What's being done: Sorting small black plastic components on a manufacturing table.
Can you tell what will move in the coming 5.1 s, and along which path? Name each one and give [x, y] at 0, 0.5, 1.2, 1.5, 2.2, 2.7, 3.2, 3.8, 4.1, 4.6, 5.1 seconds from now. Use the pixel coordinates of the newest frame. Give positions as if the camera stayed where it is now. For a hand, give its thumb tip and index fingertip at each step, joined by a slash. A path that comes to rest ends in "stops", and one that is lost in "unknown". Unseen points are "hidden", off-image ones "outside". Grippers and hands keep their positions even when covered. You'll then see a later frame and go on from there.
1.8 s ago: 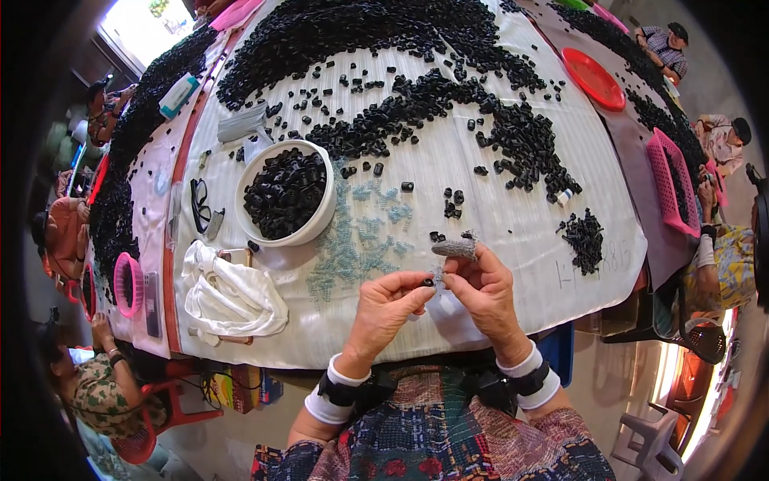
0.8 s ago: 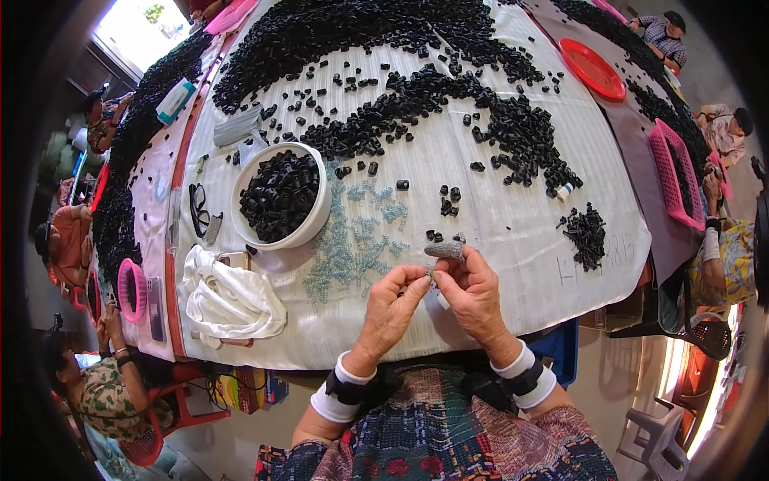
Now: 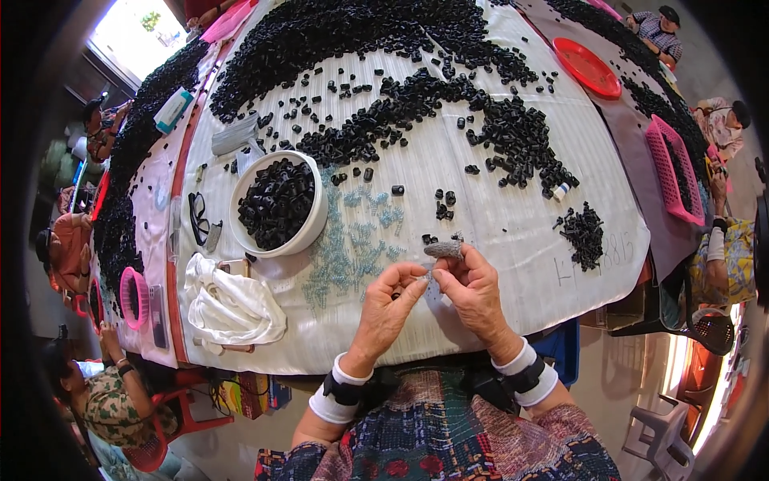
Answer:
small black plastic cap: [395, 296] [398, 296] [394, 296] [392, 294] [387, 286] [393, 285] [398, 286] [414, 287] [431, 296] stops
left hand: [422, 278]/[424, 277] [425, 284]/[420, 279] [425, 285]/[424, 282] [424, 286]/[426, 287] [405, 280]/[402, 263] [390, 277]/[403, 274] [388, 277]/[403, 271] [412, 296]/[413, 285] [427, 308]/[427, 292] [435, 313]/[434, 296] [432, 308]/[433, 292]
right hand: [436, 273]/[437, 254] [435, 276]/[435, 256] [436, 276]/[434, 256] [436, 276]/[432, 258] [449, 272]/[451, 255] [446, 272]/[446, 256] [446, 272]/[446, 258] [448, 280]/[448, 257] [446, 294]/[446, 270] [451, 300]/[451, 278] [456, 299]/[453, 279]

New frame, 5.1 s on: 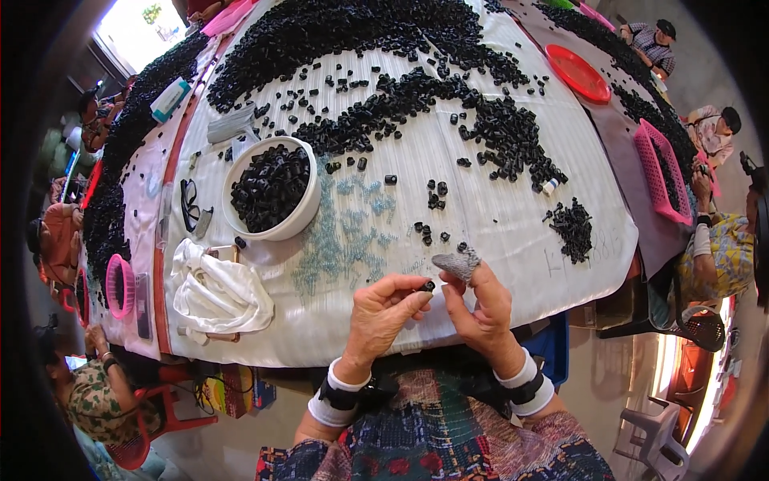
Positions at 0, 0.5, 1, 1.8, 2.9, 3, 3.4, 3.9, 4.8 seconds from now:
small black plastic cap: [428, 286] [411, 276] [416, 279] [411, 275] [409, 274] [410, 273] [414, 277] [418, 280] [411, 275]
left hand: [424, 297]/[425, 281] [408, 284]/[410, 274] [410, 284]/[413, 275] [407, 285]/[409, 271] [405, 283]/[406, 272] [405, 284]/[406, 272] [412, 286]/[412, 276] [417, 289]/[416, 279] [406, 278]/[409, 276]
right hand: [448, 287]/[446, 264] [469, 242]/[465, 224] [449, 245]/[444, 229] [427, 276]/[423, 256] [422, 269]/[425, 247] [422, 270]/[424, 247] [427, 271]/[426, 254] [432, 280]/[432, 268] [421, 290]/[428, 265]

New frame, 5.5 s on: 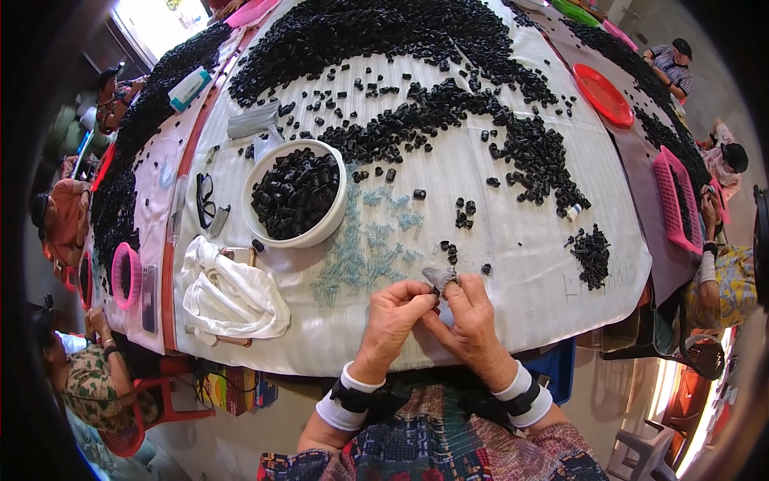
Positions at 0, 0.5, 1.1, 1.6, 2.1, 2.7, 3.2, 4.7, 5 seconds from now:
small black plastic cap: [434, 295] [440, 294] [435, 295] [397, 263] [410, 279] [428, 299] [416, 297] hidden hidden
left hand: [430, 296]/[434, 294] [435, 297]/[437, 296] [432, 299]/[434, 297] [390, 273]/[393, 264] [402, 286]/[406, 279] [380, 275]/[411, 289] [405, 289]/[416, 290] [418, 284]/[422, 277] [386, 275]/[391, 266]
right hand: [429, 311]/[443, 292] [437, 306]/[449, 291] [438, 314]/[447, 293] [460, 260]/[459, 235] [407, 304]/[418, 268] [422, 312]/[439, 294] [431, 322]/[447, 281] [437, 296]/[433, 273] [476, 263]/[476, 247]

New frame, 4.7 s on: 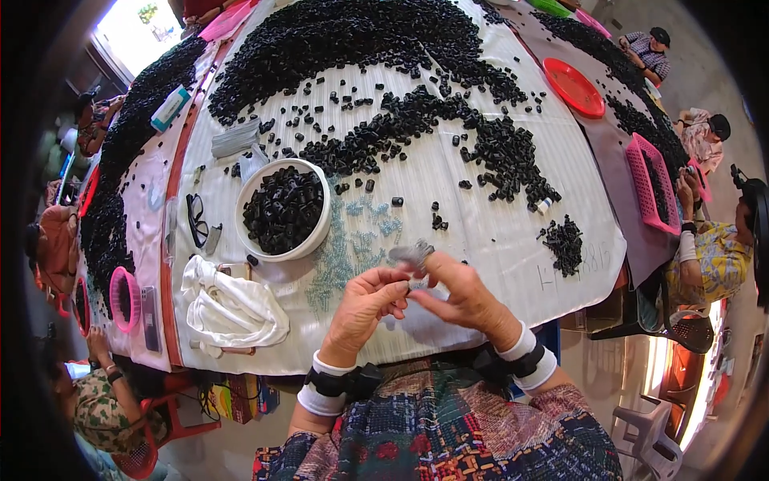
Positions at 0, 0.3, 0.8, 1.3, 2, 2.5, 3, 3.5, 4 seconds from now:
small black plastic cap: hidden hidden [385, 283] [405, 282] [412, 285] [413, 287] [398, 280] stops
left hand: [402, 285]/[405, 278] [372, 279]/[376, 271] [376, 289]/[378, 280] [401, 290]/[400, 281] [410, 295]/[408, 282] [410, 294]/[409, 282] [397, 288]/[397, 279] stops
right hand: [420, 294]/[414, 274] [454, 261]/[453, 246] [432, 281]/[426, 266] [430, 285]/[430, 268] [426, 288]/[421, 272] [423, 282]/[418, 259] [453, 264]/[445, 251] [440, 257]/[433, 244] [449, 265]/[445, 249]

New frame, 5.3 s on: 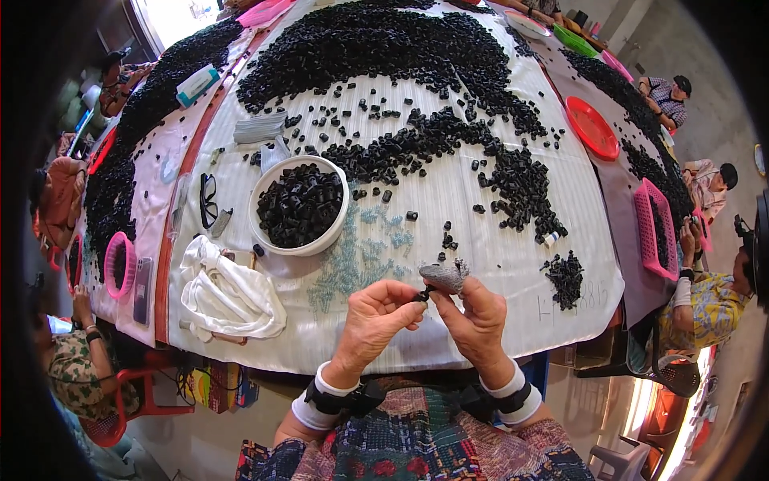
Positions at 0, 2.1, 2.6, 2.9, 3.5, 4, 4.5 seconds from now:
small black plastic cap: [421, 297] [418, 309] [423, 309] [425, 310] [424, 305] [433, 314] hidden
left hand: [421, 305]/[419, 293] [412, 309]/[416, 308] [417, 307]/[420, 307] [417, 307]/[420, 307] [417, 304]/[421, 303] [422, 313]/[427, 317] [297, 223]/[315, 225]
right hand: [435, 294]/[436, 278] [409, 322]/[424, 307] [413, 319]/[427, 303] [414, 318]/[427, 303] [416, 315]/[430, 300] [426, 323]/[437, 311] [468, 281]/[477, 273]

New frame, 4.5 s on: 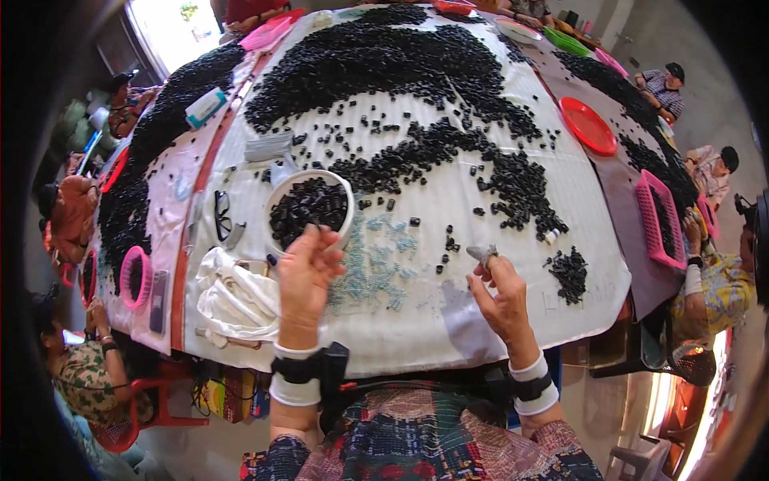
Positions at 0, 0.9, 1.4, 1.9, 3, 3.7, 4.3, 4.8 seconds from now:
small black plastic cap: [415, 221] [408, 213] [407, 256] [405, 306] [405, 298] [423, 300] [420, 299] [401, 291]
left hand: [308, 231]/[324, 233] [390, 297]/[399, 295] [404, 305]/[408, 305] [398, 309]/[402, 302] [403, 307]/[404, 299] [424, 310]/[421, 299] [418, 307]/[419, 296] [401, 300]/[401, 293]
right hand: [471, 280]/[479, 271] [421, 232]/[412, 218] [413, 320]/[409, 305] [461, 266]/[461, 252] [426, 297]/[427, 278] [437, 299]/[435, 277] [435, 304]/[434, 280] [458, 288]/[459, 263]

